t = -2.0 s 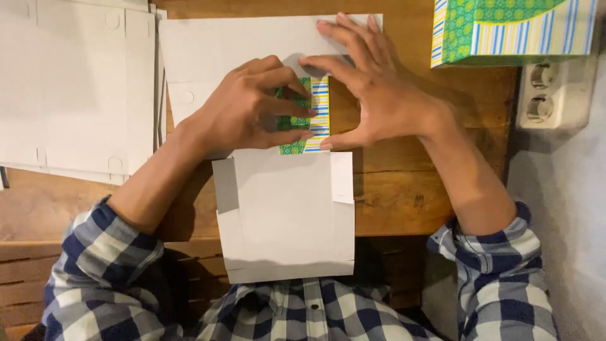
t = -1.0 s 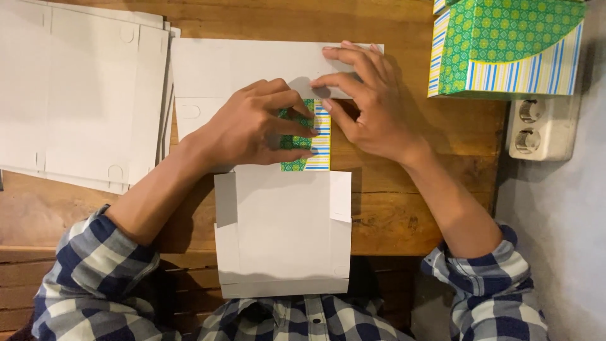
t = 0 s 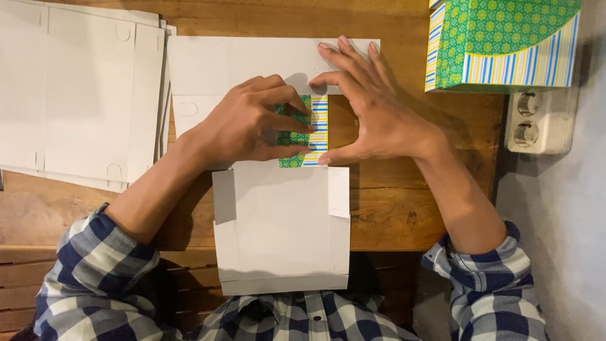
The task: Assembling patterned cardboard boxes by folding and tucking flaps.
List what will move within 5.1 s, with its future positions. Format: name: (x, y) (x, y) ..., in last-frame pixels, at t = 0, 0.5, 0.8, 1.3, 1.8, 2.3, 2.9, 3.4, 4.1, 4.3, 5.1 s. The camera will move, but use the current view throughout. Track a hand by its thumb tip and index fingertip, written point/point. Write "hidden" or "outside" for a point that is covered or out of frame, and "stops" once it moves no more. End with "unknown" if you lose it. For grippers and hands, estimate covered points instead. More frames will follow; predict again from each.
green patterned cardboard box blank: (281, 168) (281, 168) (281, 168) (280, 169) (281, 157) (281, 157) (282, 156) (282, 157) (289, 155) stops
left hand: (309, 150)/(311, 132) (310, 152)/(313, 133) (310, 151)/(310, 133) (307, 149)/(309, 133) (227, 89)/(199, 44) (240, 127)/(191, 75) (250, 132)/(205, 70) (244, 130)/(198, 70) (239, 103)/(202, 61) (237, 85)/(232, 58) (268, 112)/(278, 98)
right hand: (316, 163)/(313, 85) (320, 128)/(312, 90) (322, 107)/(312, 89) (316, 141)/(310, 89) (334, 168)/(337, 66) (334, 166)/(337, 89) (333, 162)/(284, 103) (333, 161)/(284, 106) (310, 147)/(291, 108) (309, 146)/(293, 108) (309, 150)/(303, 100)

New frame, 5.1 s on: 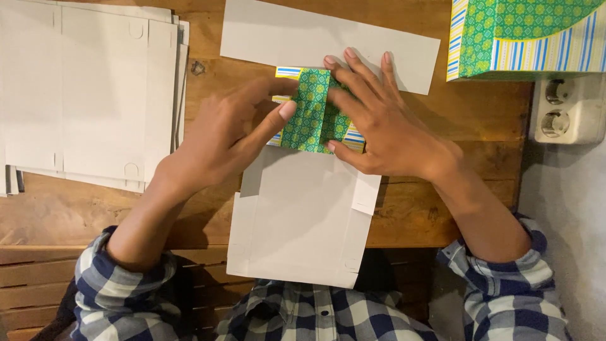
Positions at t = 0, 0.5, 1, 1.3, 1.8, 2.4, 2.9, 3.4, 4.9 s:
green patterned cardboard box blank: (311, 153) (309, 153) (327, 162) stops
left hand: (289, 108)/(297, 93) (292, 112)/(295, 100) (267, 89)/(272, 55) (279, 92)/(271, 43) (291, 138)/(281, 48) (289, 111)/(280, 44) (293, 134)/(281, 44) (283, 100)/(282, 44) (279, 94)/(284, 48)
right hand: (327, 145)/(321, 94) (314, 150)/(312, 71) (326, 163)/(302, 103) stops

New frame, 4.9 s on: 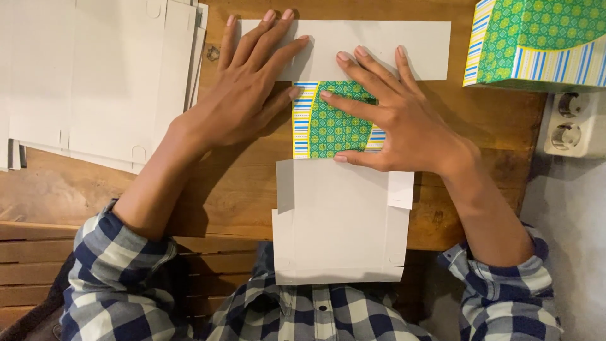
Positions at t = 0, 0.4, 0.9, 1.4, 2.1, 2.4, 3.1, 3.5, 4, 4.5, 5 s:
green patterned cardboard box blank: (340, 158) (340, 157) (340, 158) (340, 174) (381, 229) (347, 172) (339, 150) (341, 168) stops
left hand: (298, 87)/(307, 41) (306, 107)/(308, 38) (304, 158)/(309, 39) (299, 105)/(294, 4) (174, 16)/outside (226, 115)/(324, 95) (273, 111)/(250, 82) (349, 132)/(351, 99) (369, 187)/(390, 139) (372, 185)/(377, 144) (373, 160)/(392, 120)
right hand: (336, 159)/(322, 96) (337, 159)/(322, 96) (336, 159)/(330, 76) (325, 116)/(336, 99) outside/(583, 94) (509, 59)/(487, 41) (454, 82)/(455, 79) (442, 102)/(437, 107) (465, 112)/(478, 152) (405, 154)/(401, 125) (375, 153)/(387, 119)

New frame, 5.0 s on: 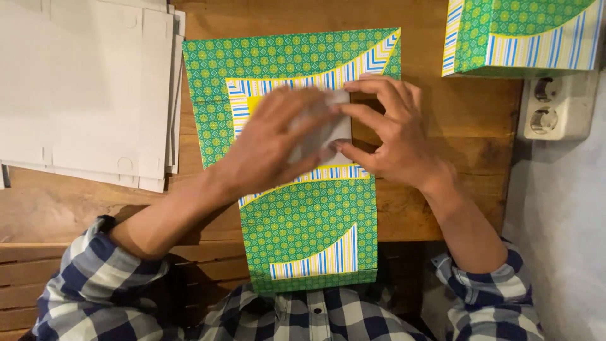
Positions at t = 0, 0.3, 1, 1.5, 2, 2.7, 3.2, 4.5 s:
left hand: (329, 152)/(336, 110) (332, 164)/(342, 127) (331, 161)/(341, 123) (332, 159)/(336, 111) (333, 157)/(336, 113) (332, 160)/(338, 127) (330, 168)/(340, 156) (334, 169)/(319, 163)
right hand: (331, 145)/(334, 110) (344, 95)/(340, 71) (343, 110)/(333, 63) (342, 142)/(335, 49) (337, 168)/(332, 48) (344, 107)/(335, 50) (344, 102)/(336, 51) (337, 136)/(337, 47)

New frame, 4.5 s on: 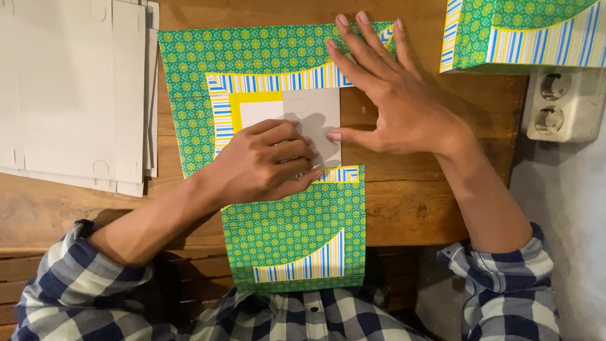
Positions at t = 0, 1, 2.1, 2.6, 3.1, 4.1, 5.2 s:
green patterned cardboard box blank: (289, 170) (289, 170) (290, 172) (290, 172) (292, 172) (291, 173) (294, 188)
left hand: (322, 173)/(306, 166) (321, 174)/(307, 167) (232, 147)/(163, 63) (234, 156)/(161, 111) (238, 153)/(168, 108) (217, 77)/(198, 11) (174, 135)/(193, 75)
right hand: (327, 137)/(327, 41) (330, 128)/(326, 41) (329, 154)/(325, 39) (333, 96)/(324, 43) (334, 95)/(325, 46) (333, 93)/(324, 44) (305, 91)/(307, 40)

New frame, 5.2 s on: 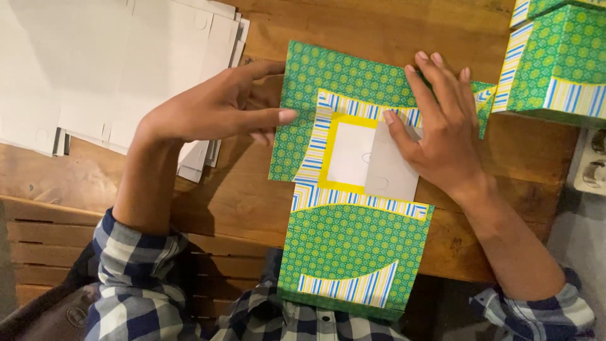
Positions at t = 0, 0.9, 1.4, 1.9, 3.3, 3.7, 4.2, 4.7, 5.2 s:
left hand: (288, 120)/(307, 75) (315, 156)/(338, 90) (330, 176)/(351, 147) (330, 129)/(335, 114) (318, 176)/(344, 97) (320, 178)/(343, 90) (329, 121)/(333, 77) (331, 122)/(332, 79) (323, 168)/(340, 94)
right hand: (391, 111)/(406, 68) (361, 148)/(360, 138) (379, 129)/(371, 103) (357, 141)/(361, 138) (358, 138)/(361, 136) (352, 145)/(354, 140) (340, 160)/(346, 163) stops

